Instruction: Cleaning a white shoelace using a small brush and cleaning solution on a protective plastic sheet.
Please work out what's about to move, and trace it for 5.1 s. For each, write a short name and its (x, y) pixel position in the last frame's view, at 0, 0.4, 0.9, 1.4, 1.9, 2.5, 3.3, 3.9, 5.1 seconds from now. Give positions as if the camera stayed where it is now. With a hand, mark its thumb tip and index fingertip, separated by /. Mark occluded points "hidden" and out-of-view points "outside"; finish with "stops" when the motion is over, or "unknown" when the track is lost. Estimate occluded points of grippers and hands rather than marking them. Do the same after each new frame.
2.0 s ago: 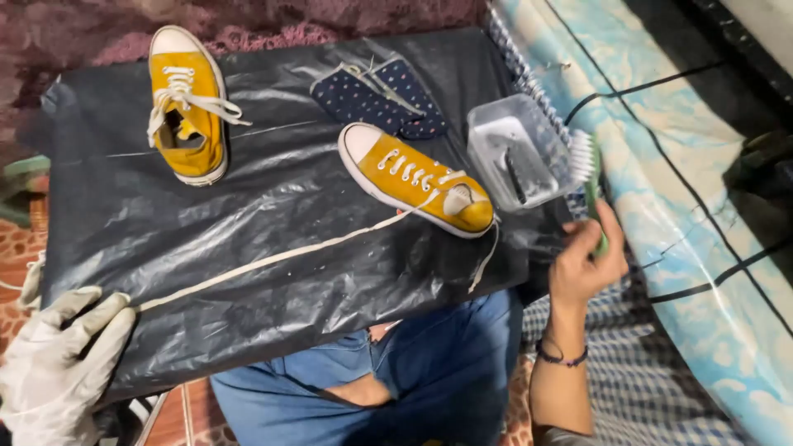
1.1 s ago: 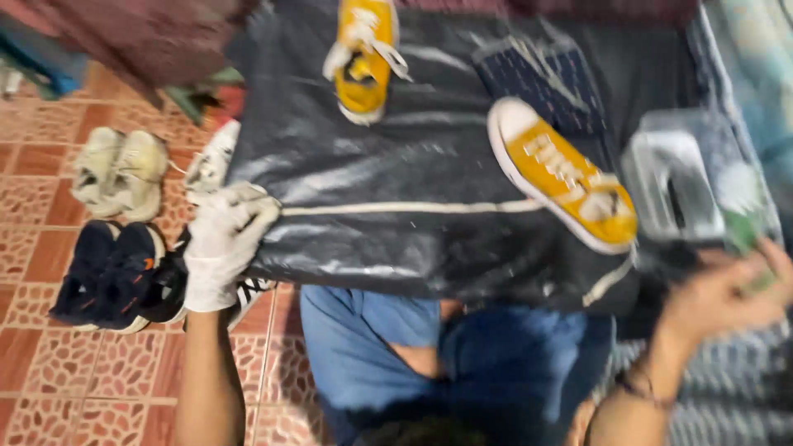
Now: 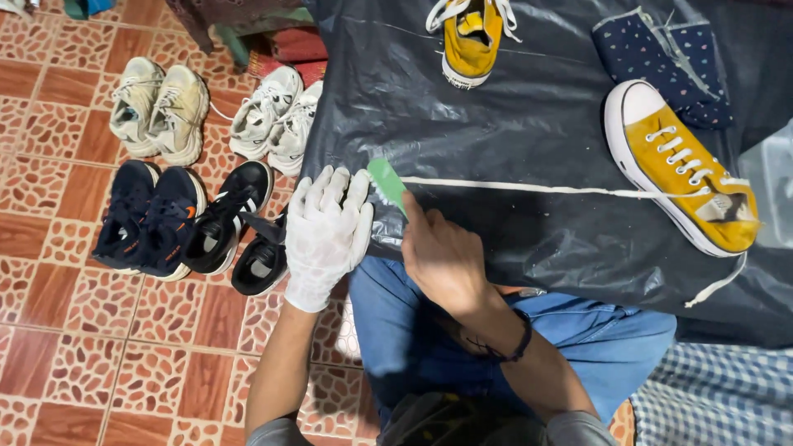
small green scrub brush: (394, 190) (388, 190) (431, 181) (392, 196) (413, 191) (395, 196) (397, 192) (492, 182) (395, 197)
white shoelace: (527, 187) (528, 190) (523, 188) (527, 190) (520, 181) (517, 190) (524, 187) (526, 193) (520, 204)
right hand: (412, 227)/(410, 192) (404, 225)/(397, 186) (437, 228)/(437, 193) (408, 233)/(399, 197) (419, 232)/(415, 195) (403, 234)/(397, 203) (403, 231)/(400, 196) (492, 211)/(495, 191) (402, 243)/(400, 197)

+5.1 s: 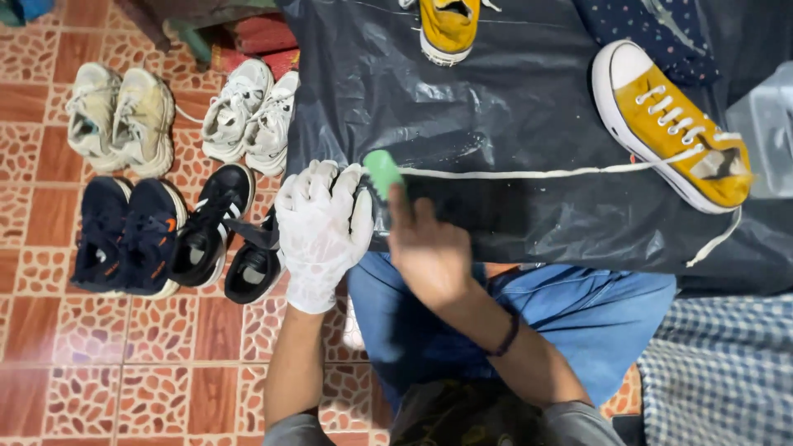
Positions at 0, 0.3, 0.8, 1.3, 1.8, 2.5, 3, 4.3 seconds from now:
small green scrub brush: (389, 182) (477, 147) (480, 151) (466, 154) (500, 146) (391, 188) (406, 181) (427, 158)
white shoelace: (518, 175) (513, 143) (517, 147) (521, 144) (524, 134) (519, 152) (516, 178) (521, 159)
right hand: (401, 228)/(394, 181) (480, 207)/(481, 173) (478, 216)/(484, 172) (464, 212)/(467, 192) (497, 202)/(499, 166) (404, 239)/(392, 200) (417, 226)/(413, 189) (430, 194)/(431, 187)

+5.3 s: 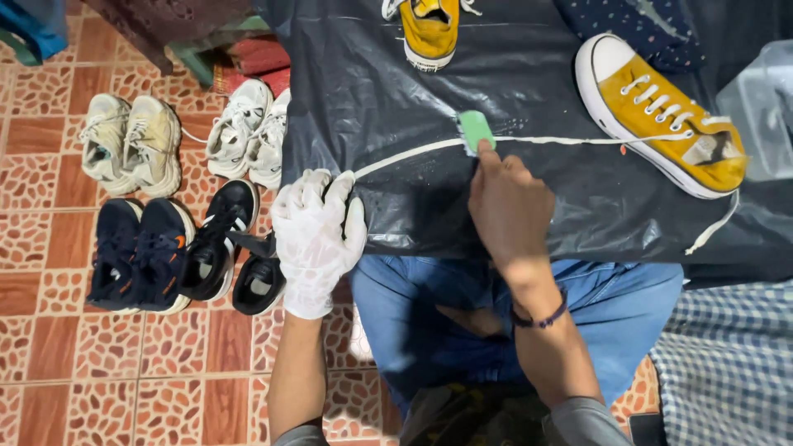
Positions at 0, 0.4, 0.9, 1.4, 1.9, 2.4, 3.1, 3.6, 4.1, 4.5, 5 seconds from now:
small green scrub brush: (482, 141) (450, 148) (398, 170) (389, 174) (378, 182) (407, 161) (491, 105) (487, 122) (484, 130) (489, 123) (491, 126)
white shoelace: (506, 139) (499, 137) (503, 136) (504, 134) (508, 128) (504, 154) (494, 138) stops
left hand: (361, 200)/(355, 173) (362, 197)/(354, 170) (360, 199)/(353, 172) (360, 201)/(352, 172) (357, 203)/(352, 175) (356, 203)/(352, 175) (353, 187)/(347, 186) (344, 188)/(337, 182) (343, 189)/(334, 181) (343, 195)/(330, 189) (348, 188)/(356, 173)
right hand: (483, 174)/(481, 148) (452, 175)/(461, 176) (402, 202)/(403, 188) (400, 208)/(390, 183) (394, 212)/(383, 187) (418, 203)/(419, 176) (500, 137)/(506, 121) (506, 147)/(507, 133) stops

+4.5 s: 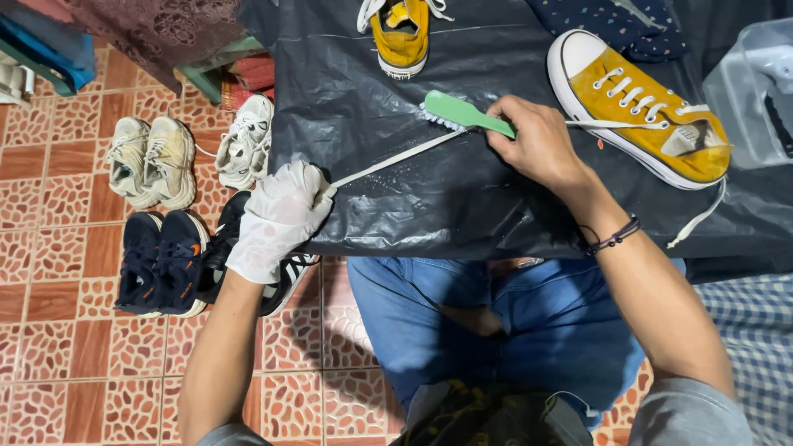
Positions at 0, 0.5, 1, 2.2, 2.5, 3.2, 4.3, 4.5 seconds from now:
small green scrub brush: (468, 115) (470, 118) (474, 115) (392, 155) (367, 188) (445, 148) (400, 172) (384, 163)
white shoelace: (468, 129) (469, 132) (471, 130) (481, 143) (477, 141) (477, 151) (477, 156) (477, 135)
left hand: (330, 197)/(317, 192) (332, 190)/(340, 174) (332, 186)/(321, 187) (327, 189)/(324, 184) (334, 193)/(319, 190) (336, 198)/(325, 201) (340, 198)/(336, 192) (338, 201)/(335, 191)
right hand: (489, 134)/(490, 121) (491, 137)/(492, 124) (496, 135)/(497, 123) (410, 190)/(395, 155) (386, 223)/(366, 189) (452, 177)/(445, 154) (409, 207)/(399, 177) (393, 203)/(391, 179)

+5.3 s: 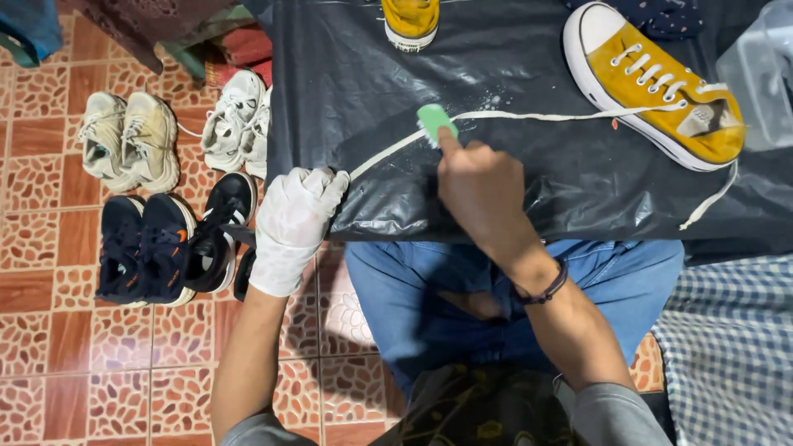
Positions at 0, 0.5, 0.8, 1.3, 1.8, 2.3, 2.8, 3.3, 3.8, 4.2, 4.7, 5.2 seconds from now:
small green scrub brush: (442, 131) (453, 119) (400, 166) (407, 142) (446, 109) (427, 115) (442, 106) (429, 116) (392, 145) (376, 152) (370, 160) (369, 169)
white shoelace: (496, 114) (445, 166) (499, 158) (502, 124) (520, 133) (495, 105) (495, 109) (494, 108) (489, 118) (487, 123) (488, 113) (493, 142)
left hand: (355, 187)/(341, 186) (356, 195)/(343, 192) (356, 187)/(341, 194) (335, 180)/(343, 168) (338, 180)/(347, 167) (360, 181)/(345, 190) (363, 182)/(344, 195) (360, 188)/(346, 189) (347, 198)/(346, 186) (356, 189)/(343, 191) (358, 183)/(347, 175) (347, 182)/(334, 177)
right hand: (451, 157)/(442, 130) (459, 154)/(451, 120) (413, 200)/(402, 177) (420, 175)/(405, 150) (438, 108)/(459, 137) (437, 133)/(428, 113) (449, 126)/(442, 106) (436, 131)/(429, 112) (403, 181)/(398, 160) (393, 187)/(378, 161) (391, 200)/(369, 164) (387, 201)/(368, 172)

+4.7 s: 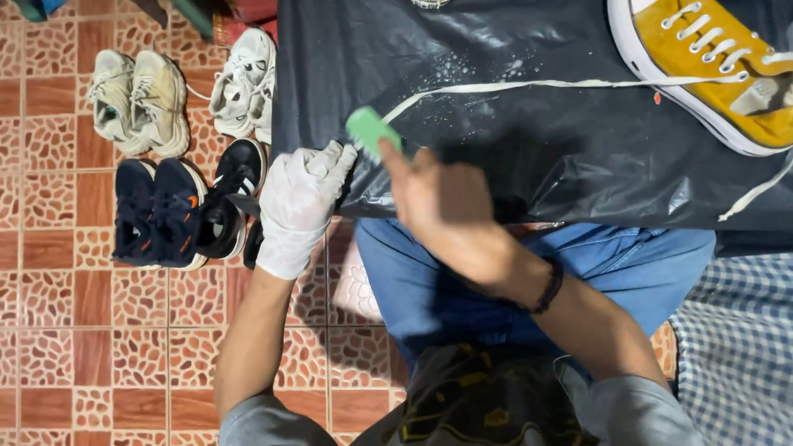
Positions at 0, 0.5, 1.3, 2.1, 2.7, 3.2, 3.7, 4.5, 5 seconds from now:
small green scrub brush: (379, 138) (378, 147) (377, 134) (365, 159) (372, 161) (384, 161) (392, 164) (408, 182) (445, 136)
white shoelace: (511, 85) (516, 119) (517, 84) (515, 95) (513, 101) (514, 103) (526, 96) (520, 107) (525, 101)
left hand: (367, 162)/(354, 153) (354, 161)/(341, 156) (353, 149)/(357, 162) (344, 149)/(344, 169) (349, 152)/(345, 170) (425, 127)/(439, 126) (414, 114)/(429, 99) (394, 136)/(409, 125) (379, 181)/(415, 113)
right hand: (401, 181)/(379, 141) (397, 182)/(377, 151) (394, 166)/(377, 137) (387, 180)/(369, 164) (394, 190)/(375, 169) (400, 180)/(383, 147) (370, 234)/(399, 154) (433, 213)/(412, 176) (471, 165)/(453, 134)

